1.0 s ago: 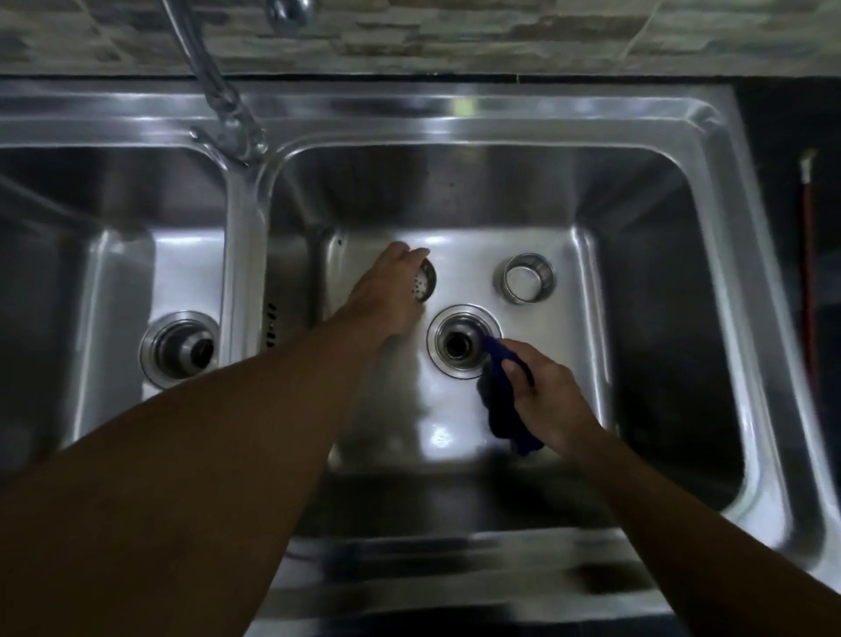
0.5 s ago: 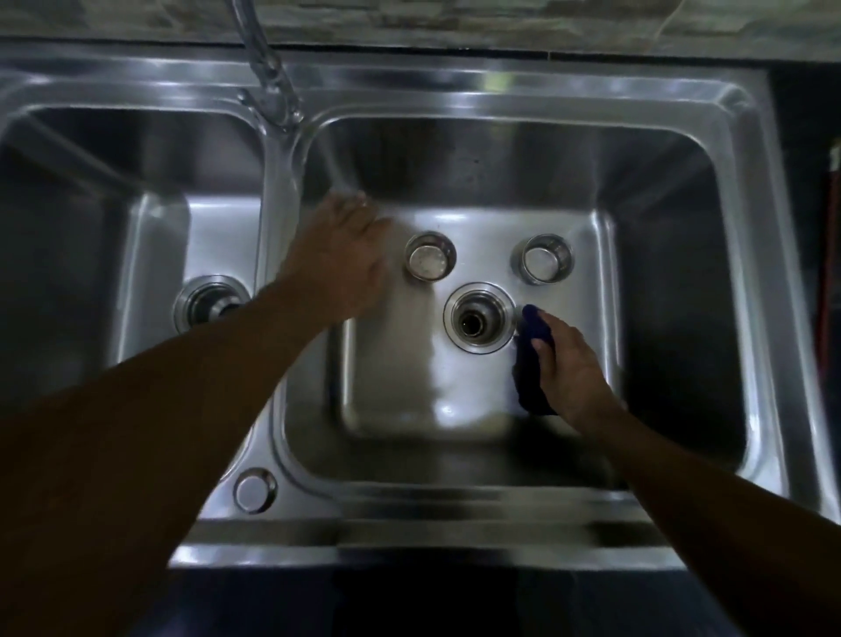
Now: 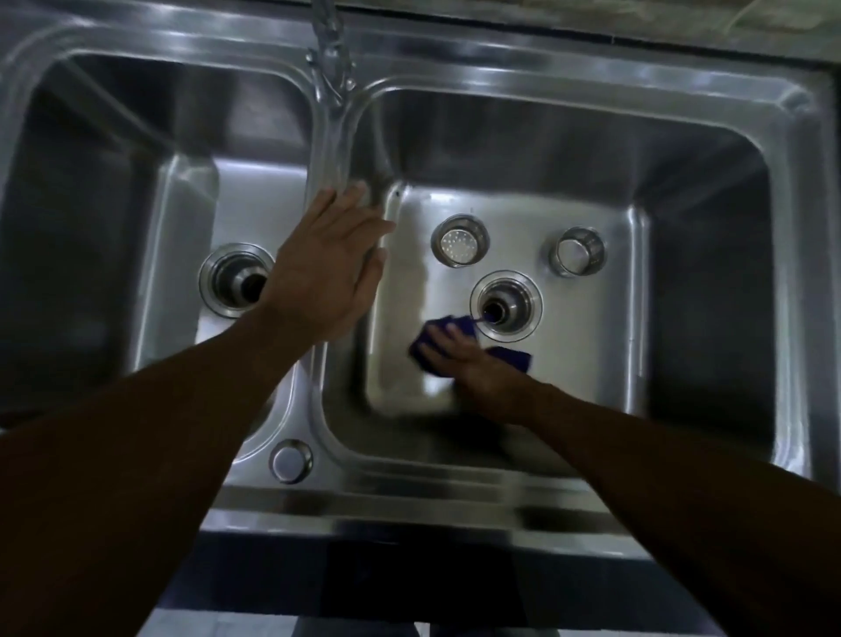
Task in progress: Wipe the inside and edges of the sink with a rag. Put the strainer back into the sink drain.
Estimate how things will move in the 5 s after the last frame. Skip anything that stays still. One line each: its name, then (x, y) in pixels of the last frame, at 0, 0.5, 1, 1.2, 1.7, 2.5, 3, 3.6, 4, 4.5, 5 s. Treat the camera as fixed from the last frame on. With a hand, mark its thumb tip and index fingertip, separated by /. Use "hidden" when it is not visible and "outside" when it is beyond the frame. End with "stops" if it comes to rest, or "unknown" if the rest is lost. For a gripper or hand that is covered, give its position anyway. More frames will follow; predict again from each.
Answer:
blue rag: (456, 344) (535, 398) (565, 432) (534, 425) (527, 477) (720, 466) outside outside outside outside outside
left hand: (376, 249)/(384, 222) (368, 250)/(381, 229) (385, 271)/(383, 230) (422, 387)/(443, 331) (498, 502)/(501, 450) outside/(802, 472) outside outside outside (608, 376)/(619, 316) (366, 256)/(370, 182)
right hand: (461, 378)/(428, 340) (580, 417)/(532, 395) (571, 431)/(549, 421) (547, 436)/(500, 396) (536, 514)/(517, 465) (811, 524)/(812, 473) outside outside outside (736, 441)/(768, 360) (533, 334)/(553, 271)

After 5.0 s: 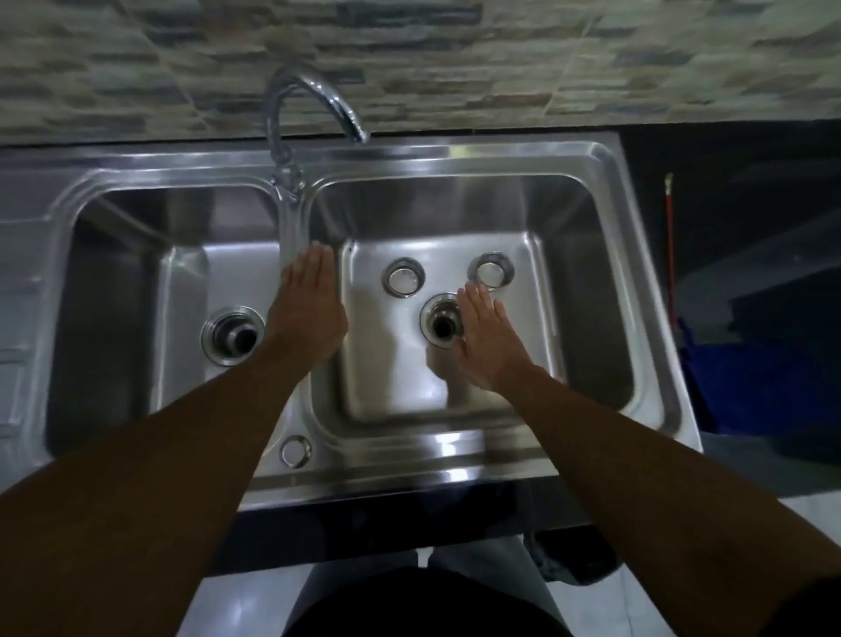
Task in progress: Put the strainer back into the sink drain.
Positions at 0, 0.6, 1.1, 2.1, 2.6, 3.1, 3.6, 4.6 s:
metal sink strainer basket: (403, 277) (403, 277) (403, 277) (403, 277) (403, 277) (405, 289) (322, 260) (219, 334)
metal sink strainer basket: (491, 272) (491, 272) (474, 275) (443, 320) (434, 320) stops
left hand: (329, 298)/(324, 248) (328, 287)/(317, 255) (326, 286)/(315, 257) (327, 286)/(317, 257) (327, 286)/(315, 255) (327, 288)/(315, 255) (182, 322)/(180, 291) (51, 366)/(34, 329)
right hand: (459, 334)/(465, 288) (474, 283)/(491, 249) (455, 292)/(478, 249) (427, 340)/(452, 296) (409, 309)/(432, 272) (385, 312)/(408, 261) (299, 293)/(324, 223) (218, 361)/(211, 309)

